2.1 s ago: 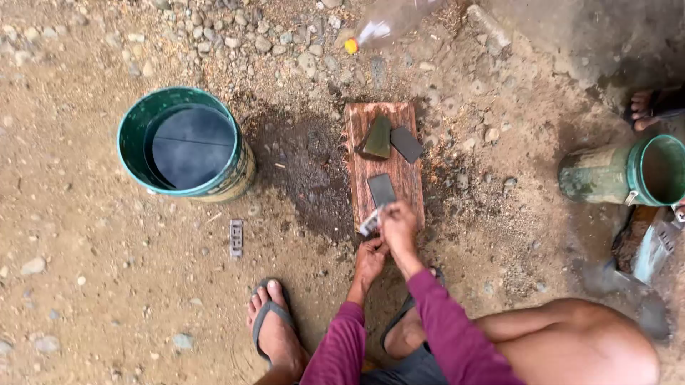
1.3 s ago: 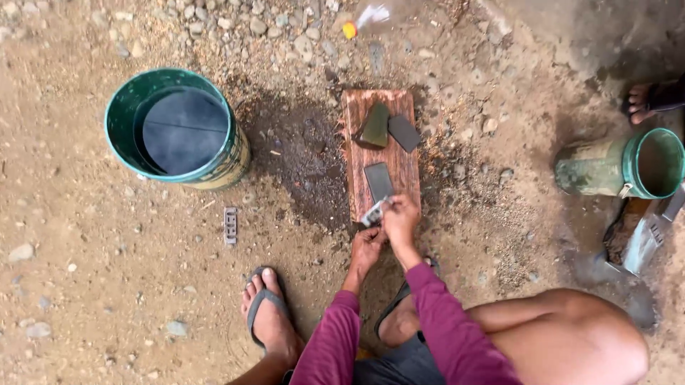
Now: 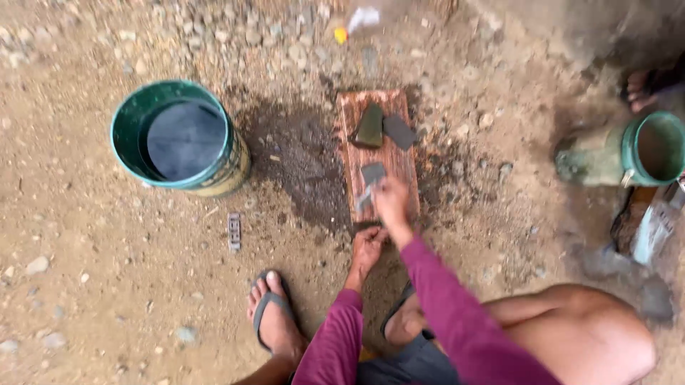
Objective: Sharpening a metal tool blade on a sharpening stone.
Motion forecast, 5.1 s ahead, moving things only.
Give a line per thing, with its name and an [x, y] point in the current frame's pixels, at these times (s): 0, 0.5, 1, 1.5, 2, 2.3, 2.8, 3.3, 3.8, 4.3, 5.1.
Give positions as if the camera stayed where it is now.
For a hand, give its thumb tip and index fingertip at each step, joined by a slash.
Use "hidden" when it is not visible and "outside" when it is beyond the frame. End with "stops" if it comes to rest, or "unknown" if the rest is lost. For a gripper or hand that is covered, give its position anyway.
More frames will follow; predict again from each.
slotted metal planer blade: [367, 196] [370, 187] [371, 184] [371, 195] [369, 192] [373, 184] [370, 213] [372, 179] [365, 209] [368, 175] [362, 206]
right hand: [376, 187]/[378, 187] [376, 179]/[378, 179] [381, 173]/[378, 171] [379, 190]/[381, 189] [378, 186]/[380, 184] [382, 176]/[384, 178] [381, 200]/[384, 202] [380, 179]/[381, 175] [377, 197]/[381, 198] [377, 175]/[377, 173] [371, 188]/[376, 189]

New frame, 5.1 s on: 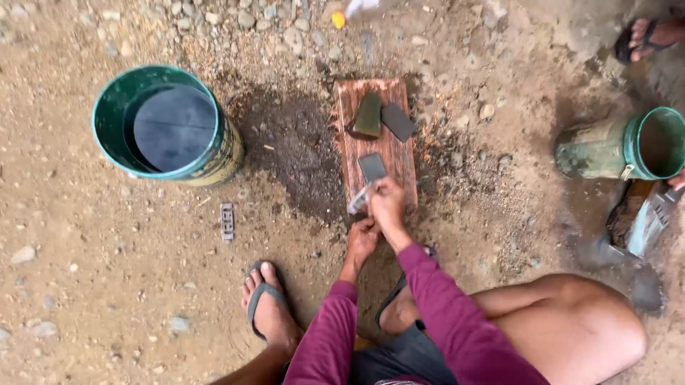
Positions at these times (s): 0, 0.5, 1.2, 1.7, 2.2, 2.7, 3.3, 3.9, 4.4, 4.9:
slotted metal planer blade: [361, 198] [368, 165] [385, 192] [475, 255] [481, 268] [376, 188] [360, 165] [379, 195] [378, 206] [361, 163]
left hand: [381, 222]/[383, 226] [386, 217]/[381, 225] [371, 213]/[367, 193] [453, 295]/[451, 270] [448, 292]/[452, 273] [357, 202]/[361, 198] [371, 210]/[375, 214] [376, 235]/[377, 229] [376, 233]/[377, 229] [377, 224]/[380, 225]
right hand: [370, 179]/[374, 181] [376, 166]/[378, 165] [406, 179]/[407, 172] [493, 233]/[494, 212] [514, 257]/[518, 235] [375, 187]/[374, 181] [362, 165]/[374, 152] [382, 198]/[388, 190] [381, 204]/[391, 197] [362, 167]/[375, 160]

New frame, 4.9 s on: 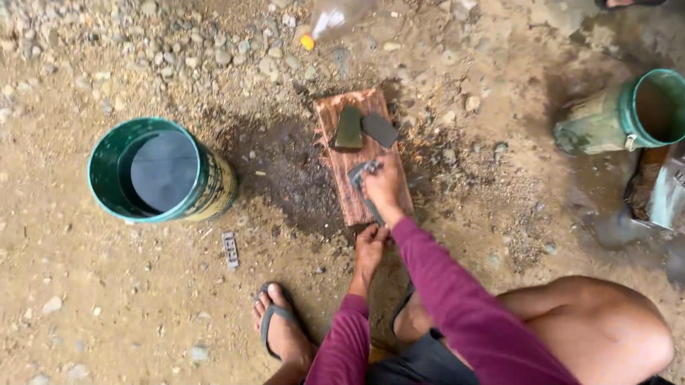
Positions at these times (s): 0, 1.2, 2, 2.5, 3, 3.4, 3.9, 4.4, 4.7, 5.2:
slotted metal planer blade: [362, 172] [370, 212] [365, 176] [369, 206] [369, 161] [364, 184] [363, 200] [359, 178] [366, 171] [363, 200]
right hand: [363, 176]/[375, 167] [370, 200]/[380, 192] [365, 178]/[374, 170] [368, 196]/[380, 185] [365, 164]/[372, 154] [367, 181]/[373, 173] [365, 194]/[370, 188] [364, 176]/[368, 167] [371, 166]/[375, 159] [368, 194]/[374, 186]

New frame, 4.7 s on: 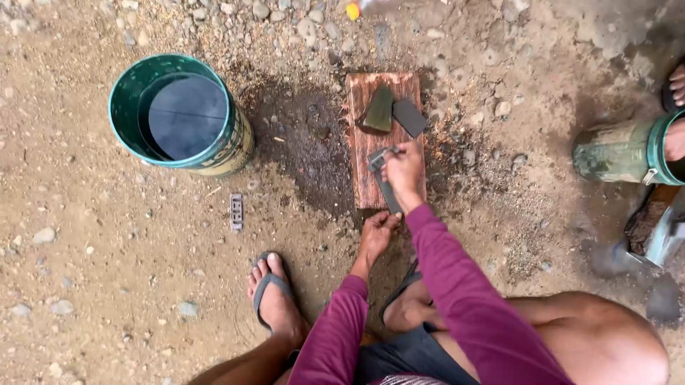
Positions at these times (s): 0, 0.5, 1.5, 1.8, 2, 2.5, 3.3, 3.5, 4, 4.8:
slotted metal planer blade: [383, 158] [376, 188] [377, 182] [377, 185] [377, 165] [377, 178] [369, 197] [374, 162] [371, 184] [383, 178]
left hand: [395, 219]/[396, 222] [389, 215]/[391, 213] [384, 217]/[388, 212] [391, 217]/[392, 214] [396, 213]/[397, 219] [389, 222]/[396, 220] [390, 220]/[392, 216] [393, 219]/[396, 217] [393, 221]/[395, 213] [384, 235]/[384, 232]
right hand: [389, 154]/[395, 148] [382, 182]/[390, 175] [384, 174]/[392, 171] [383, 172]/[390, 167] [383, 170]/[389, 163] [382, 170]/[390, 166] [376, 174]/[382, 172] [377, 168]/[382, 164] [376, 174]/[384, 171] [388, 184]/[393, 181]

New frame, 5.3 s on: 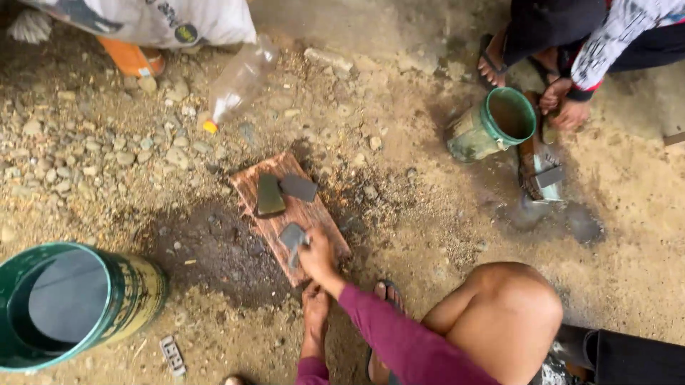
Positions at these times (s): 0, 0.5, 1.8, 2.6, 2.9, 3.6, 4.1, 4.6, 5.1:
slotted metal planer blade: [296, 251] [294, 233] [293, 245] [284, 229] [281, 230] [289, 238] [289, 234] [296, 212] [303, 260]
left hand: [328, 282]/[333, 284] [329, 267]/[333, 268] [325, 268]/[328, 266] [325, 274]/[328, 268] [326, 271]/[329, 267] [326, 274]/[330, 278] [324, 274]/[328, 274] [313, 264]/[317, 268] [301, 307]/[289, 287]
right hand: [300, 241]/[305, 233] [297, 226]/[301, 221] [297, 240]/[300, 233] [290, 226]/[292, 221] [284, 229]/[286, 225] [294, 233]/[294, 221] [291, 227]/[297, 223] [291, 204]/[298, 198] [319, 245]/[313, 229]

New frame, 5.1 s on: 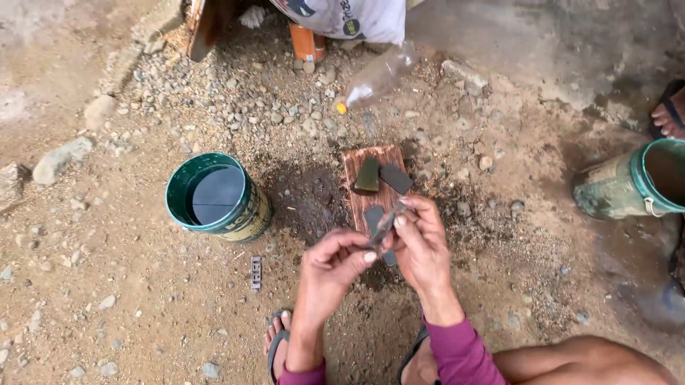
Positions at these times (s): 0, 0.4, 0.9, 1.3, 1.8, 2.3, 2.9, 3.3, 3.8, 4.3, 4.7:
slotted metal planer blade: [386, 225] [415, 260] [412, 265] [377, 258] [374, 256] [385, 240] [383, 243] [366, 237] [371, 222] [372, 221] [371, 211]
left hand: [371, 260]/[368, 241] [396, 298]/[391, 275] [397, 297]/[389, 273] [371, 238]/[372, 229] [362, 231]/[368, 231] [273, 168]/[269, 169] [251, 156]/[259, 163] [367, 225]/[366, 220] [371, 235]/[370, 224] [364, 243]/[362, 233] [363, 239]/[360, 229]
right hand: [404, 219]/[404, 205] [431, 253]/[438, 227] [428, 264]/[437, 245] [391, 245]/[389, 217] [381, 240]/[379, 211] [385, 226]/[380, 222] [376, 224]/[371, 226] [363, 220]/[360, 221] [376, 213]/[372, 205] [383, 217]/[385, 194] [380, 207]/[384, 174]

